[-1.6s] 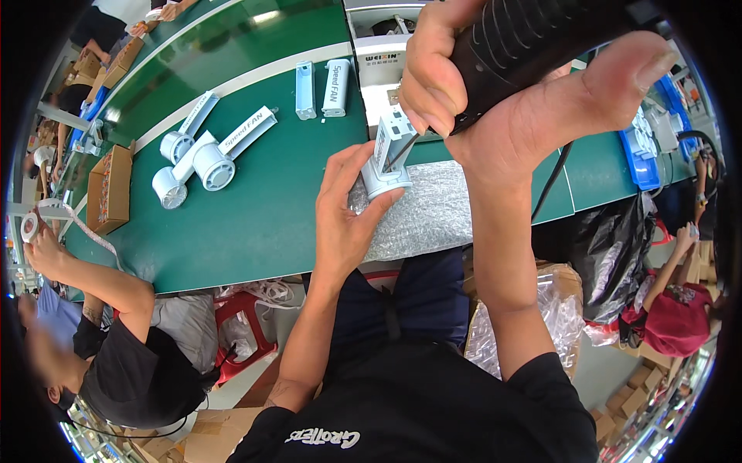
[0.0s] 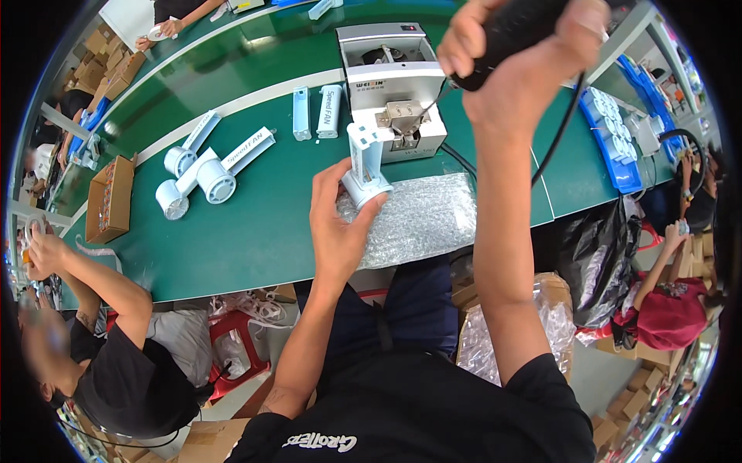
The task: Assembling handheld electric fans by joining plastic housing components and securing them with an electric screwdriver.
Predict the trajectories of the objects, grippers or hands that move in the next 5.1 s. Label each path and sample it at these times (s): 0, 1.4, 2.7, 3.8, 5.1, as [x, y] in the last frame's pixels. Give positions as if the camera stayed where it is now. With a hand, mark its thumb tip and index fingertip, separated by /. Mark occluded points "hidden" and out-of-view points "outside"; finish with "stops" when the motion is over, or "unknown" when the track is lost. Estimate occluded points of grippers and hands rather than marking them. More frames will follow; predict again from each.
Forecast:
light blue fan with handle: [366, 168] [369, 166] [317, 164] [315, 167] [382, 172]
black electric screwdriver: [516, 29] [470, 64] [577, 62] [499, 32] [500, 43]
left hand: [382, 197]/[354, 162] [385, 199]/[357, 161] [340, 193]/[313, 161] [332, 201]/[307, 164] [390, 210]/[370, 169]
right hand: [623, 32]/[530, 14] [562, 180]/[435, 92] [541, 87]/[523, 85] [446, 176]/[488, 125] [582, 52]/[426, 58]

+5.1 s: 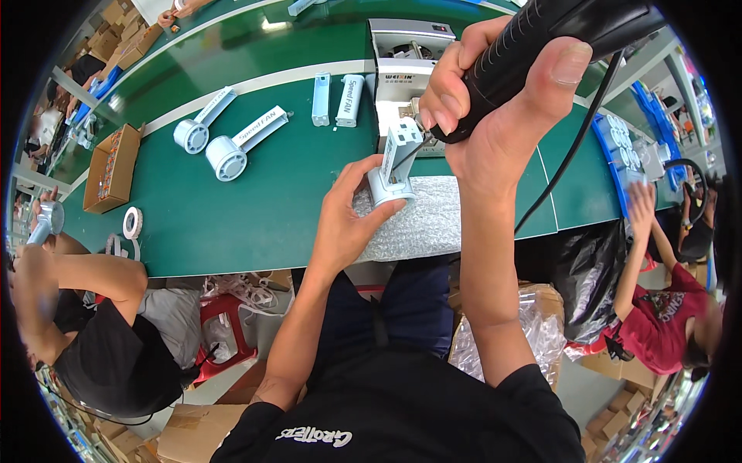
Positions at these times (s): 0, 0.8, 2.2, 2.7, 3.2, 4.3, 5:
light blue fan with handle: [394, 166] [330, 146] [222, 164] stops
black electric screwdriver: [527, 52] [590, 95] outside stops
light blue fan handle shell: [321, 100] [321, 100] [321, 100] [299, 99] [347, 193] [337, 169] [390, 170]
light blue round fan head: hidden hidden [580, 165] [556, 178] [444, 191] [416, 196] [419, 199]
left hand: [401, 203]/[384, 161] [338, 182]/[307, 149] [352, 144]/[354, 115] [307, 127]/[291, 121] [326, 189]/[337, 182] [343, 146]/[338, 136] [408, 206]/[397, 166]
right hand: [611, 71]/[462, 56] [543, 116]/[534, 112] [460, 294]/[453, 273] [554, 179]/[575, 168] [413, 208]/[415, 180] [389, 210]/[386, 198] [401, 200]/[415, 157]

